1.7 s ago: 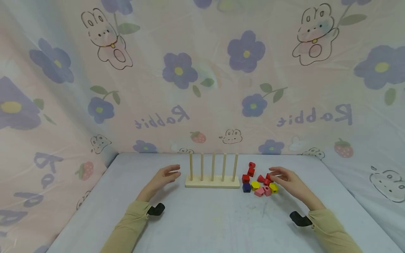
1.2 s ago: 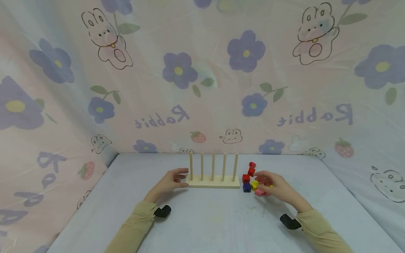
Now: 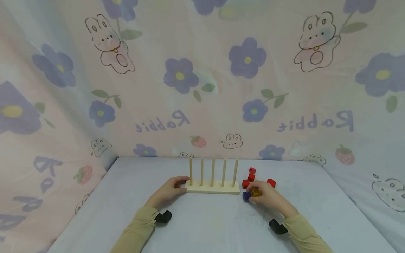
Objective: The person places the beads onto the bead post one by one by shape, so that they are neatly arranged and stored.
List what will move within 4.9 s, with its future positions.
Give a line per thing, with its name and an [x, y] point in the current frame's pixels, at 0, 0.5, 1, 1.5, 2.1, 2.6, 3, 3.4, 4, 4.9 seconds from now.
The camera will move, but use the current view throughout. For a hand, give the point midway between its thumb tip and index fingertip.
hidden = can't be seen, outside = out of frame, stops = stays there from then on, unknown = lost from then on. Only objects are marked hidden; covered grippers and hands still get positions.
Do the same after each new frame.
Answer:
dark blue cube bead: [247, 196] [247, 196] [245, 188] [230, 157] [198, 154] [192, 156] [191, 158] [191, 166] [191, 182] [191, 182]
right hand: [251, 197] [251, 197] [248, 189] [232, 159] [200, 153] [194, 155] [193, 158] [195, 164] [196, 180] [228, 182]

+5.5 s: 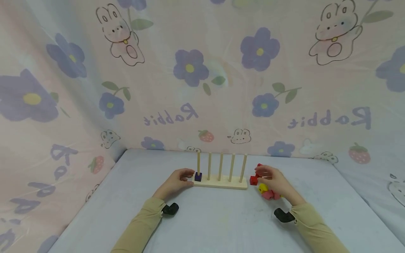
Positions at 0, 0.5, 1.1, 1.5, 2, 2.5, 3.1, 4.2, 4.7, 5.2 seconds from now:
red cube bead: [254, 181] [254, 181] [253, 182] [253, 181] [255, 160] [243, 147] [212, 148] [200, 149] [198, 157] [198, 170]
right hand: [259, 175] [256, 177] [257, 182] [256, 181] [257, 161] [245, 148] [213, 147] [201, 148] [199, 156] [203, 163]

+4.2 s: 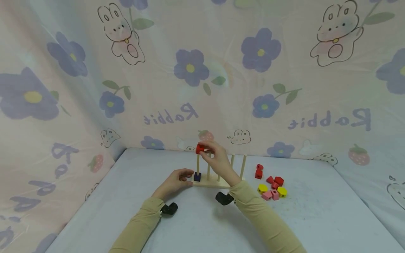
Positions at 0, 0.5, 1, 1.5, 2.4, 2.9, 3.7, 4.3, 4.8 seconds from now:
red cube bead: [200, 149] [198, 157] [198, 170] stops
red cube bead: [259, 174] [259, 174] [259, 174] [259, 174] [259, 174] [259, 174] [259, 175] [259, 170] [256, 152]
right hand: [201, 148] [199, 156] [203, 163] [204, 170] [242, 182] [263, 175] [261, 174] [261, 170] [258, 152]

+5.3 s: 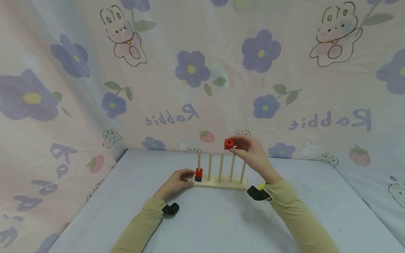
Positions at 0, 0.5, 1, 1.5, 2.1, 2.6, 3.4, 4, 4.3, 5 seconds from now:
red cube bead: [229, 144] [205, 148] [200, 150] [199, 157] [199, 168] stops
right hand: [232, 145] [208, 148] [201, 150] [202, 158] [204, 168] [218, 180] [266, 190] [269, 196] [266, 198] [264, 198]

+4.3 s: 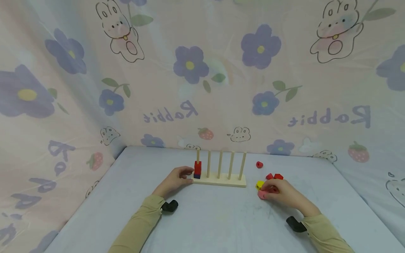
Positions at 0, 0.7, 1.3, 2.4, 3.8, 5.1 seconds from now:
pink trapezoid bead: [263, 195] [261, 194] [264, 172] [211, 149] [209, 171] [208, 176]
right hand: [265, 195] [263, 195] [267, 173] [214, 149] [213, 172] [266, 186]

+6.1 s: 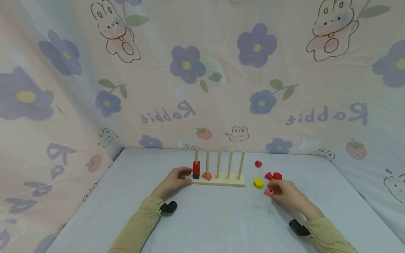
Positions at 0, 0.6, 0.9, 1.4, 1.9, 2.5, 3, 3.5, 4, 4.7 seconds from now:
pink trapezoid bead: [269, 192] [256, 164] [242, 149] [212, 146] [208, 149] [207, 153] [207, 167] [207, 171] stops
right hand: [270, 194] [259, 167] [246, 151] [216, 147] [210, 148] [212, 149] [212, 163] [215, 170] [244, 176] [261, 182]

